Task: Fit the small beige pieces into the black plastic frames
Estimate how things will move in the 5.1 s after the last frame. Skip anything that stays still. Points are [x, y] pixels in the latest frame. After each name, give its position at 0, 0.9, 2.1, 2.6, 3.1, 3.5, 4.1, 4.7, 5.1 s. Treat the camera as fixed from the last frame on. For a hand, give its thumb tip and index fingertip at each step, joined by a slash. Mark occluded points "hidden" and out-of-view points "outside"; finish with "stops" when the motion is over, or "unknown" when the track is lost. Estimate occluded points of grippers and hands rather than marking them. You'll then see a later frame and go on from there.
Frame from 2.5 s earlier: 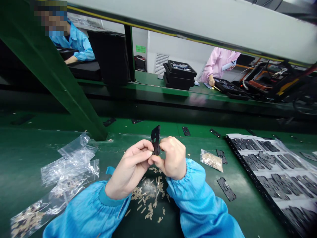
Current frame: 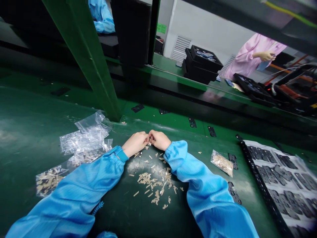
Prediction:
small beige piece: [149, 141] [170, 132] [174, 132] [175, 134] [175, 134] [177, 137] [176, 136] [175, 136] [173, 136]
left hand: [147, 141]/[148, 144] [171, 135]/[167, 139] [172, 136]/[172, 141] [171, 137]/[171, 143] [170, 136]/[170, 142] [172, 138]/[173, 146] [170, 138]/[170, 146] [171, 138]/[170, 145] [170, 137]/[168, 142]
right hand: [152, 141]/[149, 139] [177, 134]/[182, 127] [178, 135]/[175, 135] [180, 135]/[175, 137] [185, 140]/[178, 141] [181, 139]/[178, 140] [182, 140]/[178, 141] [187, 140]/[183, 143] [179, 142]/[179, 146]

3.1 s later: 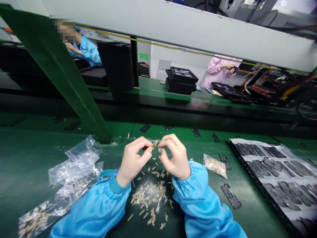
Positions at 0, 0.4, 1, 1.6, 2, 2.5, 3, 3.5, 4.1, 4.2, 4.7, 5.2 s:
small beige piece: [155, 145] [155, 147] [154, 146] [154, 146] [152, 146] [154, 149] [154, 149] [154, 149] [152, 147] [146, 141] [145, 139] [148, 141]
left hand: [150, 147]/[151, 153] [152, 149]/[153, 155] [150, 149]/[150, 156] [151, 149]/[151, 155] [149, 148]/[148, 153] [153, 150]/[152, 156] [153, 150]/[153, 155] [153, 150]/[152, 155] [149, 146]/[148, 152] [145, 142]/[144, 148] [143, 140]/[142, 147] [147, 142]/[144, 149]
right hand: [163, 148]/[158, 151] [158, 148]/[156, 150] [160, 148]/[156, 150] [164, 148]/[161, 151] [157, 151]/[158, 155] [160, 151]/[156, 154] [159, 150]/[154, 154] [159, 150]/[154, 154] [159, 148]/[155, 151] [163, 139]/[161, 139] [166, 132]/[171, 126] [171, 127]/[175, 124]

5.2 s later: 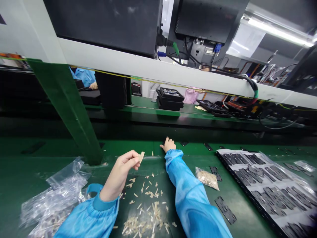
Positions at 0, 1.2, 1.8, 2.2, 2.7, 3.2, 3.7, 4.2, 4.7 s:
black plastic frame: hidden [146, 151] [146, 153] [146, 153] [147, 153] [147, 154] [147, 154] [146, 154] [147, 158]
small beige piece: [142, 157] [148, 162] [149, 164] [149, 165] [149, 165] [149, 166] [149, 167] [147, 166] [141, 173]
left hand: [140, 158]/[138, 165] [143, 165]/[146, 169] [144, 166]/[147, 170] [144, 167]/[147, 171] [144, 167]/[146, 172] [143, 167]/[146, 174] [143, 168]/[146, 174] [142, 168]/[143, 173] [138, 174]/[140, 178]
right hand: [163, 142]/[166, 139] [156, 160]/[158, 162] [156, 161]/[157, 164] [156, 162]/[155, 166] [155, 161]/[156, 164] [155, 162]/[157, 165] [155, 163]/[158, 166] [155, 164]/[157, 166] [153, 173]/[156, 174]

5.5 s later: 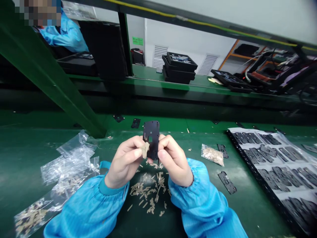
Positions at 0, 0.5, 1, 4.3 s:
black plastic frame: [136, 123] [136, 123] [136, 123] [136, 142]
left hand: [143, 149]/[143, 157] [147, 148]/[148, 157] [144, 149]/[143, 160] [141, 148]/[145, 149]
right hand: [159, 151]/[160, 157] [160, 149]/[161, 153] [143, 163]/[155, 152] unknown

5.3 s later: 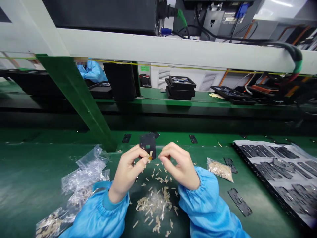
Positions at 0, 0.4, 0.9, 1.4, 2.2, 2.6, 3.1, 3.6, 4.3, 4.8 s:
black plastic frame: [148, 145] [150, 146] [152, 147] [154, 150] [151, 146] stops
small beige piece: [150, 157] [149, 155] [150, 158] [152, 161] [157, 159] stops
left hand: [147, 157]/[147, 165] [146, 155]/[145, 162] [149, 157]/[147, 164] [151, 159]/[149, 167] [152, 161]/[156, 165] [151, 161]/[154, 165] stops
right hand: [161, 158]/[157, 162] [158, 162]/[156, 165] [163, 164]/[153, 165] [157, 160]/[154, 165] [165, 153]/[166, 159] stops

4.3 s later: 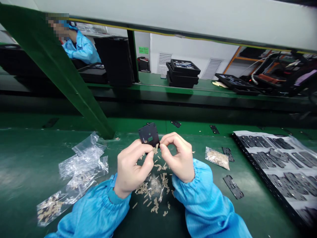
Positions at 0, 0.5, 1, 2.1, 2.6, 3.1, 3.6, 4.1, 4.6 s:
black plastic frame: [149, 136] [149, 135] [149, 135] [149, 135] [150, 136] [149, 136] [149, 137] [149, 141] [149, 144]
small beige piece: [156, 149] [155, 149] [155, 149] [155, 150] [156, 151] [155, 151] [153, 152] [149, 156] [148, 159]
left hand: [150, 152]/[153, 155] [149, 152]/[153, 157] [149, 152]/[153, 157] [150, 152]/[154, 156] [150, 153]/[153, 157] [150, 153]/[153, 158] [148, 151]/[150, 159] [146, 154]/[147, 162] [146, 157]/[146, 164]
right hand: [162, 145]/[164, 150] [162, 144]/[165, 149] [163, 145]/[164, 150] [161, 145]/[164, 150] [161, 144]/[165, 149] [161, 145]/[165, 150] [163, 146]/[165, 150] [164, 149]/[166, 152] [162, 155]/[167, 159]

